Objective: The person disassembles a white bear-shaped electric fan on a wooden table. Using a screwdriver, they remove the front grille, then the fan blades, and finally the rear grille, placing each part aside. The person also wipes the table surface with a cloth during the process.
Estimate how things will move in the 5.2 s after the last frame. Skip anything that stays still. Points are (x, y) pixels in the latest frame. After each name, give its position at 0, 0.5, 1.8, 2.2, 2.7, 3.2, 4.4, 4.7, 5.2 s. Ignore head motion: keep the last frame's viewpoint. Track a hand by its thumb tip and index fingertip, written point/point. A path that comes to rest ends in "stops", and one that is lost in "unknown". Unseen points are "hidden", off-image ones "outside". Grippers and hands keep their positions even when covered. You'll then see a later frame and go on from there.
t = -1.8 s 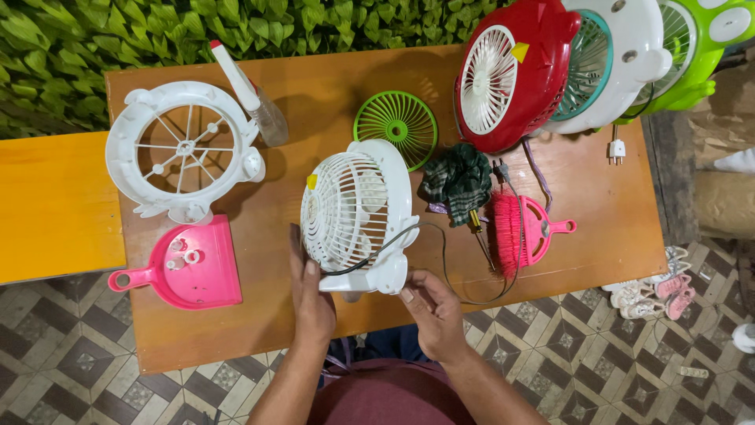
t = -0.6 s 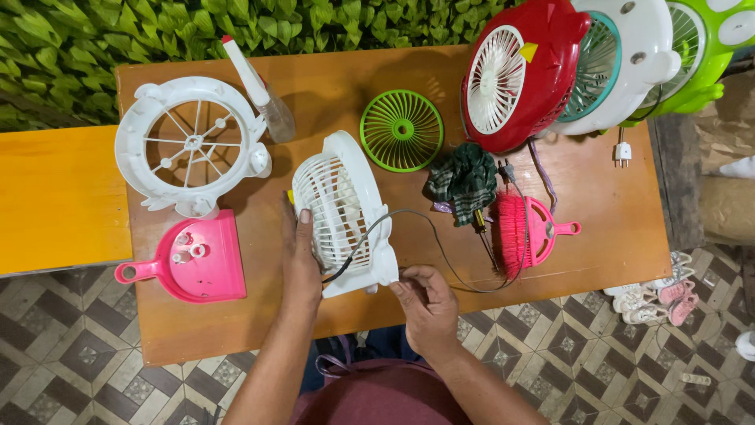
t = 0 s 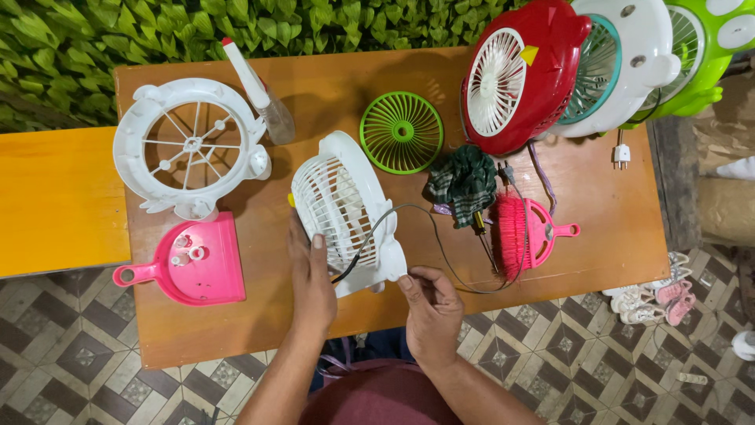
white fan rear grille housing: (346, 215) (336, 219) (324, 234) (320, 238) (323, 241) (323, 242) (337, 231) (352, 220) (374, 212)
white fan blades with motor: (352, 210) (349, 222) (326, 225) (323, 235) (324, 239) (323, 240) (344, 224) (359, 214) (382, 208)
left hand: (319, 236)/(293, 208) (307, 260)/(308, 235) (271, 284)/(292, 270) (310, 282)/(305, 267) (305, 262)/(303, 240) (308, 260)/(304, 241) (300, 268)/(294, 251) (308, 242)/(306, 224) (332, 231)/(324, 211)
right hand: (407, 282)/(409, 272) (368, 296)/(372, 284) (328, 320)/(331, 312) (329, 336)/(328, 322) (354, 321)/(357, 312) (382, 246)/(379, 242) (400, 237)/(393, 238) (412, 235)/(423, 212) (431, 233)/(426, 214)

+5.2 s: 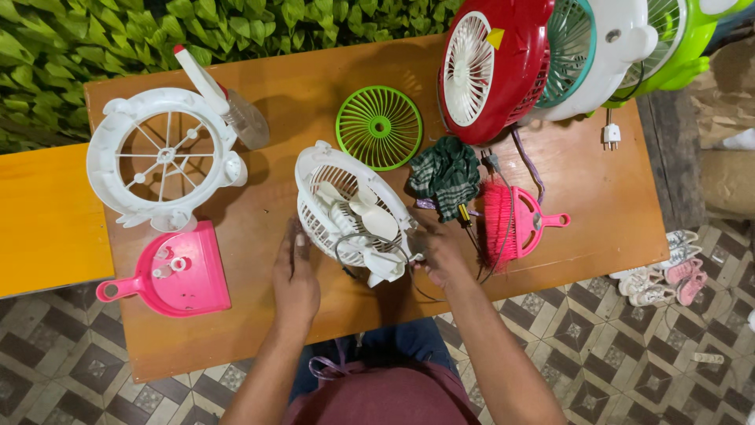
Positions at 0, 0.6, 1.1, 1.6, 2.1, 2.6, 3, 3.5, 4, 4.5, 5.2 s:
white fan rear grille housing: (353, 213) (372, 209) (411, 182) (434, 186) (430, 199) (426, 199) stops
white fan blades with motor: (360, 209) (371, 209) (410, 180) (429, 182) (426, 193) (421, 197) (421, 204) stops
left hand: (302, 238)/(296, 218) (323, 287)/(302, 261) (322, 287)/(306, 263) (321, 286)/(307, 264) (313, 283)/(309, 270) (316, 286)/(311, 276) (313, 290)/(310, 276) (312, 281)/(312, 280) (321, 252)/(333, 255) (270, 253)/(313, 246) (276, 256)/(315, 252)
right hand: (410, 232)/(406, 212) (432, 230)/(414, 219) (462, 213)/(439, 225) (449, 232)/(428, 243) (445, 240)/(427, 254) (477, 245)/(452, 253) (461, 254)/(468, 258) (376, 281)/(375, 275) (343, 266)/(343, 258) (348, 238)/(352, 236) (315, 229)/(317, 222)

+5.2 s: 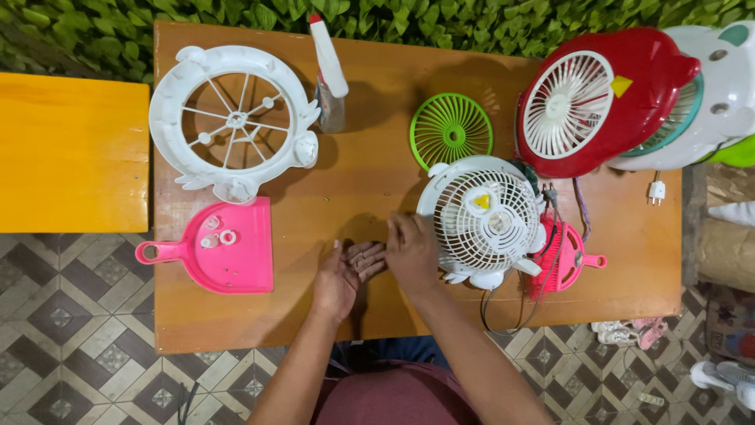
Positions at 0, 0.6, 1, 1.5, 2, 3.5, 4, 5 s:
white fan rear grille housing: (480, 217) (480, 217) (480, 217) (480, 217) (480, 217) (480, 217) (474, 223) (390, 274)
white fan blades with motor: (481, 217) (481, 217) (481, 217) (481, 217) (481, 217) (481, 217) (476, 221) (391, 271)
bunch of small screws: (355, 262) (335, 249) (307, 260) (301, 271) hidden (227, 261) stops
left hand: (335, 241)/(371, 244) (318, 232)/(343, 234) (293, 242)/(318, 246) (277, 247)/(292, 258) (247, 247)/(240, 252) (403, 259)/(401, 241) (412, 246)/(411, 233) (351, 297)/(336, 266)
right hand: (390, 224)/(393, 216) (344, 244)/(343, 236) (319, 199)/(324, 196) (294, 269)/(291, 261) (352, 292)/(352, 288) (541, 272)/(549, 257) (519, 274)/(530, 263) (451, 299)/(444, 291)

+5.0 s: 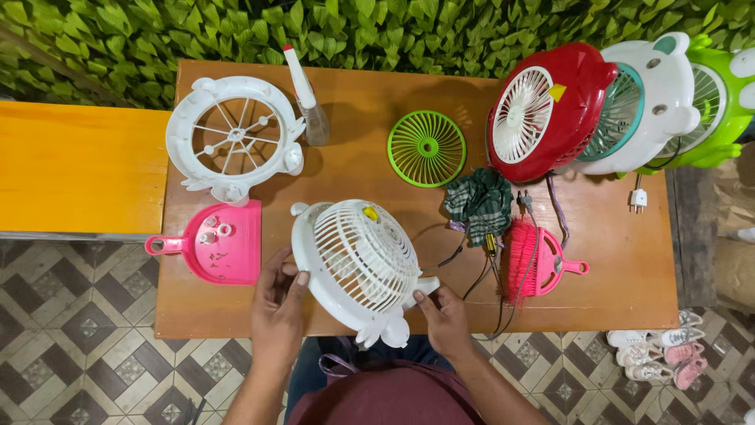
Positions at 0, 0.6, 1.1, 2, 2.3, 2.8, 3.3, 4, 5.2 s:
white fan rear grille housing: (356, 267) (380, 242) (382, 245) (378, 242) (371, 237) (370, 232) (375, 232) stops
white fan blades with motor: (356, 263) (376, 240) (381, 244) (378, 241) (369, 231) (373, 228) stops
left hand: (305, 275)/(294, 248) (323, 266)/(315, 249) (333, 275)/(334, 261) (328, 294)/(337, 286) (329, 283)/(338, 292) (338, 272)/(335, 247) (353, 278)/(351, 251) (350, 281)/(346, 266) (360, 279)/(360, 247)
right hand: (417, 293)/(412, 287) (422, 284)/(402, 281) (419, 285)/(401, 290) (465, 277)/(464, 275) (357, 256)/(373, 221) (357, 249)/(379, 221) (365, 247)/(386, 234) (366, 248)/(386, 234) (371, 232)/(384, 223)

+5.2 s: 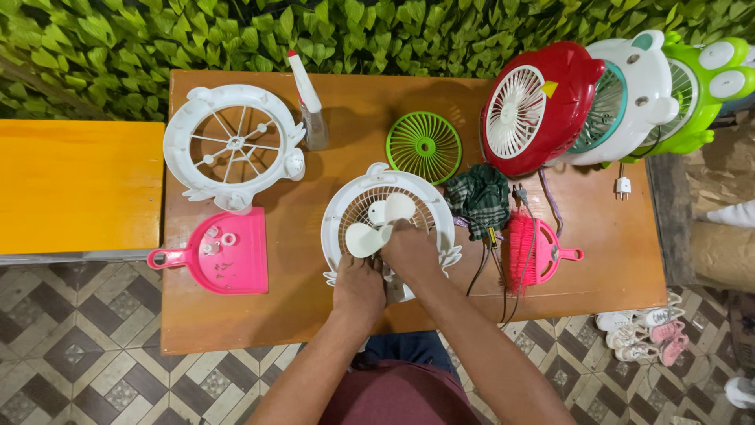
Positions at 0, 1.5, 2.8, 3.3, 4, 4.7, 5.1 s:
white fan rear grille housing: (388, 231) (389, 242) (389, 247) (392, 248) (388, 260) (394, 269) (396, 267)
white fan blades with motor: (385, 230) (445, 255) (454, 260) stops
yellow and black screwdriver: (492, 240) (492, 240) (514, 247) (438, 275) (439, 274) (427, 282) (422, 276)
left hand: (376, 282)/(373, 251) (331, 272)/(333, 275) (357, 298)/(364, 313) (348, 303)/(343, 312) (340, 311)/(339, 308) (343, 323)/(345, 317) (345, 315)/(351, 317)
right hand: (385, 235)/(396, 226) (449, 280)/(460, 271) (508, 249)/(503, 245) (436, 279)/(435, 270) (435, 279)/(436, 268) (424, 286)/(425, 273) (420, 283)/(419, 267)

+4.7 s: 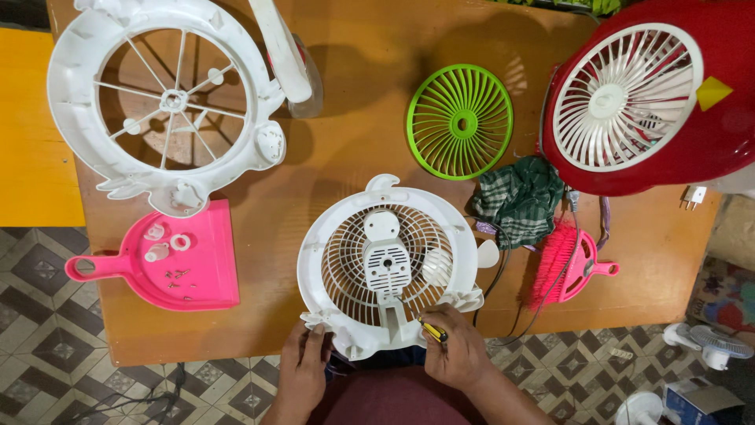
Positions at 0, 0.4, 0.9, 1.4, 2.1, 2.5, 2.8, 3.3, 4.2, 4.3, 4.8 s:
yellow and black screwdriver: (432, 331) (427, 335) (417, 326) (416, 328) (415, 331) hidden hidden hidden hidden hidden hidden
left hand: (319, 335)/(321, 323) (321, 331)/(330, 329) (321, 330)/(321, 324) (327, 330)/(309, 322) (400, 339)/(409, 306) (398, 317)/(406, 303) (396, 321)/(407, 295) (320, 277)/(313, 283) (312, 283)/(314, 298) (310, 283)/(313, 297) (309, 285)/(318, 304)
right hand: (425, 326)/(430, 315) (422, 332)/(425, 318) (406, 339)/(433, 334) (432, 355)/(430, 333) (406, 348)/(430, 314) (420, 358)/(427, 336) (414, 344)/(427, 337) (430, 357)/(425, 338) (416, 347)/(418, 320) (400, 334)/(422, 314) (416, 332)/(428, 319)

